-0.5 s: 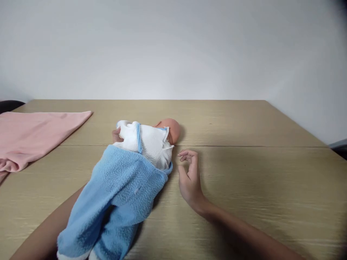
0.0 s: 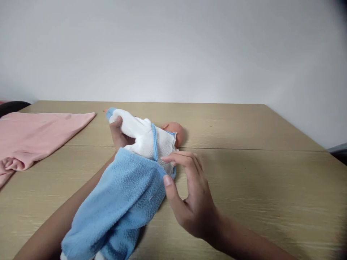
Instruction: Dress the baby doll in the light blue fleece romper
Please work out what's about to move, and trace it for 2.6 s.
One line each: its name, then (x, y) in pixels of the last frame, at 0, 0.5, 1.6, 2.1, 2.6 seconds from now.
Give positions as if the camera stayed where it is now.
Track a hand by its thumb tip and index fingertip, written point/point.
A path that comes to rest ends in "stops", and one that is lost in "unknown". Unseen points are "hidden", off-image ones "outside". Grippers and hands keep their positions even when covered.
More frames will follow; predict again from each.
baby doll in light blue fleece romper: (141, 165) (156, 180) (189, 188) stops
left hand: (119, 114)/(131, 119) (168, 122)/(156, 118) (211, 151)/(200, 136) (224, 188)/(239, 168) (164, 153)/(161, 148)
right hand: (168, 177)/(164, 162) (163, 184)/(165, 181) (213, 172)/(212, 177) unknown

